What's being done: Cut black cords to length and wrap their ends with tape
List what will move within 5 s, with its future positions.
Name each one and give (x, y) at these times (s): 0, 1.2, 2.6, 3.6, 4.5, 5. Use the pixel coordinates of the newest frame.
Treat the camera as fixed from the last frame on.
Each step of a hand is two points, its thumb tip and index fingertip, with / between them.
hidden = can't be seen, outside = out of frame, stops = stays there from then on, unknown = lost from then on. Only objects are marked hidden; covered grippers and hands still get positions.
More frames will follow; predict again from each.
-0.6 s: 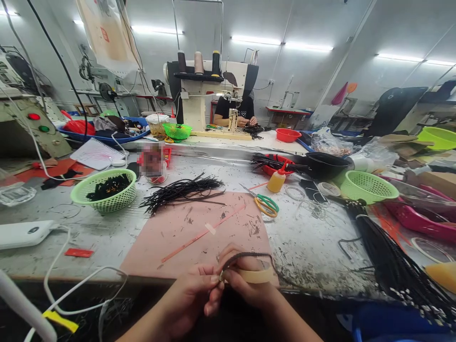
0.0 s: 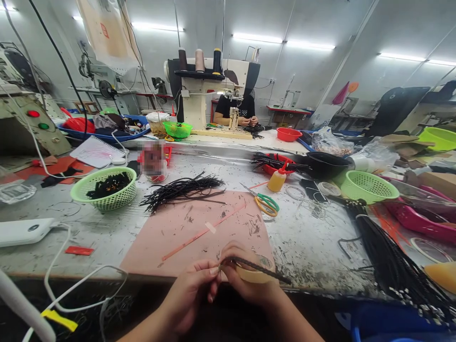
yellow and green scissors: (264, 201) (255, 198) (171, 216) (199, 187) (234, 205) (246, 195)
roll of masking tape: (255, 273) (306, 241) stops
long black cord: (239, 260) (200, 228) (135, 237) (172, 238) (195, 245) (201, 240)
left hand: (222, 268)/(221, 279) (194, 242)/(195, 249) (147, 207)/(148, 211) (174, 239)/(174, 239) (162, 277)/(164, 276) unknown
right hand: (225, 265)/(220, 268) (265, 207)/(261, 194) (171, 225)/(172, 223) (211, 190)/(204, 181) (234, 215)/(234, 201) (249, 203)/(246, 191)

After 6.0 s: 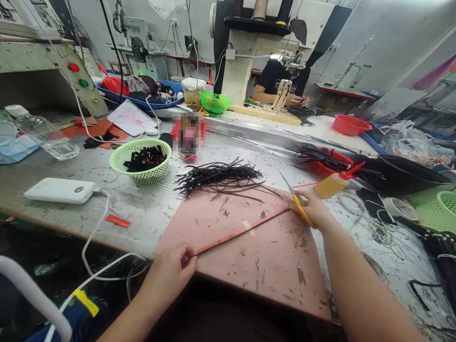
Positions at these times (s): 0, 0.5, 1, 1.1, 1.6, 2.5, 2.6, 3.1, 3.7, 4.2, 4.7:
yellow and green scissors: (297, 200) (314, 201) (325, 206) stops
roll of masking tape: (373, 267) (379, 261) (385, 256) (411, 278) (373, 324) (385, 335) (382, 333) (356, 320) (370, 333) (376, 338) (351, 325)
long black cord: (242, 232) (259, 232) (282, 231) (296, 235) (312, 260) (301, 258) (299, 257) (300, 263) (309, 271) (309, 270) (299, 276)
right hand: (291, 206)/(292, 194) (307, 201)/(307, 192) (362, 258)/(363, 259) (373, 267)/(373, 267) (307, 286)/(318, 298) (304, 281)/(304, 285) (301, 283)/(302, 285) (292, 282)/(293, 283) (298, 295)/(292, 293) (303, 303)/(301, 310) (292, 291)/(290, 294)

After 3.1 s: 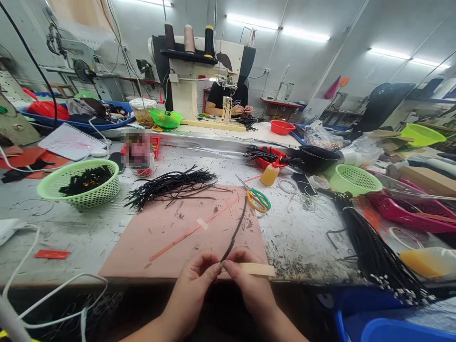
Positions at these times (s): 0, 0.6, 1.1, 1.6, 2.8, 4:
yellow and green scissors: (255, 197) (255, 197) (255, 197) (255, 197) (254, 200) (207, 281)
roll of masking tape: (256, 270) (256, 273) (260, 275) (253, 275) hidden (278, 229)
long black cord: (231, 244) (232, 246) (231, 246) (229, 255) (201, 228) (177, 245)
left hand: (222, 263)/(220, 263) (225, 271)/(219, 270) (227, 275)/(222, 282) (226, 275)/(227, 285) (186, 239)/(187, 248) (171, 242)/(171, 252)
right hand: (224, 261)/(228, 263) (223, 269)/(220, 269) (228, 274)/(224, 279) (223, 268)/(222, 271) (255, 207)/(255, 191) (199, 288)/(198, 279)

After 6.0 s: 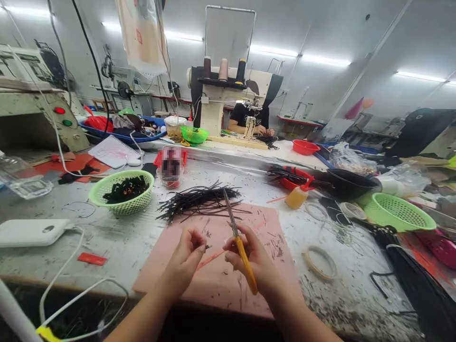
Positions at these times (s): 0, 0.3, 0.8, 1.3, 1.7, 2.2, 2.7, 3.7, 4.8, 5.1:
yellow and green scissors: (240, 247) (243, 255) (273, 211) (272, 211) (272, 218) (271, 216) (271, 216) (293, 212) stops
roll of masking tape: (319, 263) (319, 263) (319, 263) hidden hidden hidden hidden (325, 252) (342, 296) (350, 301)
long black cord: (207, 247) (223, 262) (219, 252) (223, 252) (229, 255) (228, 255) (229, 254) (265, 222) (293, 258) (290, 255)
left hand: (202, 245)/(200, 245) (221, 265)/(219, 260) unknown
right hand: (227, 256)/(229, 227) (227, 263)/(228, 234) (272, 218)/(270, 204) (270, 217)/(268, 205) (270, 221)/(269, 209) (271, 221)/(270, 210) (270, 219)/(269, 209) (309, 233)/(312, 248) (296, 273)/(295, 268) (299, 273)/(300, 274)

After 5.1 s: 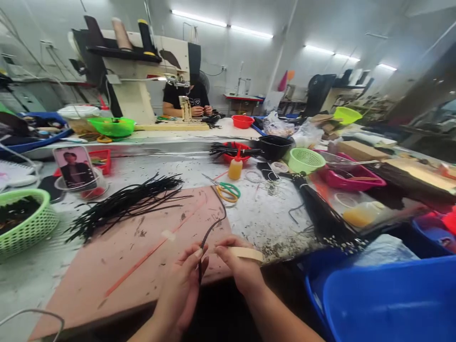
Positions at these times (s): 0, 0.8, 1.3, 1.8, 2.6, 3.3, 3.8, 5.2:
yellow and green scissors: (225, 190) (225, 190) (225, 190) (225, 190) (225, 190) (225, 190) (237, 181) (173, 259)
roll of masking tape: (246, 255) (235, 258) (238, 259) (240, 260) (238, 265) (257, 214) (251, 219) (251, 219)
long black cord: (207, 235) (211, 235) (210, 240) (219, 244) (226, 250) (185, 227) (166, 224) (73, 289)
left hand: (204, 250)/(200, 247) (203, 259)/(203, 259) (204, 261)/(200, 265) (206, 264)/(204, 272) (209, 264)/(208, 274) (185, 247)/(183, 253) (158, 248)/(159, 252) (82, 279)/(85, 291)
right hand: (215, 247)/(217, 247) (206, 258)/(213, 256) (204, 264)/(201, 259) (208, 261)/(207, 265) (205, 262)/(199, 265) (242, 198)/(247, 201) (238, 188)/(241, 173) (163, 268)/(163, 253)

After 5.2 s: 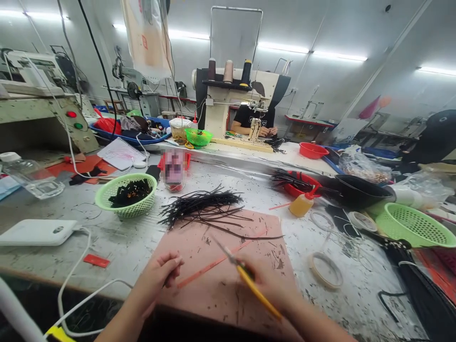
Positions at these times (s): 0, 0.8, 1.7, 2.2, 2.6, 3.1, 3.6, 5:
yellow and green scissors: (246, 276) (269, 218) stops
small bunch of cut black cords: (239, 235) (218, 236) (175, 240) (164, 248) (172, 256) (174, 256) (180, 257) (170, 249)
left hand: (183, 256)/(181, 265) (192, 268)/(190, 280) (178, 240)/(184, 237) (159, 240)/(170, 249) (164, 240)/(174, 248) (163, 240)/(170, 246) (164, 240)/(172, 241) (166, 238)/(172, 244)
right hand: (235, 278)/(230, 261) (219, 233)/(213, 236) (188, 239)/(185, 243) (185, 221)/(181, 219) (180, 237)/(184, 238) (194, 233)/(186, 235) (196, 232)/(192, 236) (187, 242)/(177, 240)

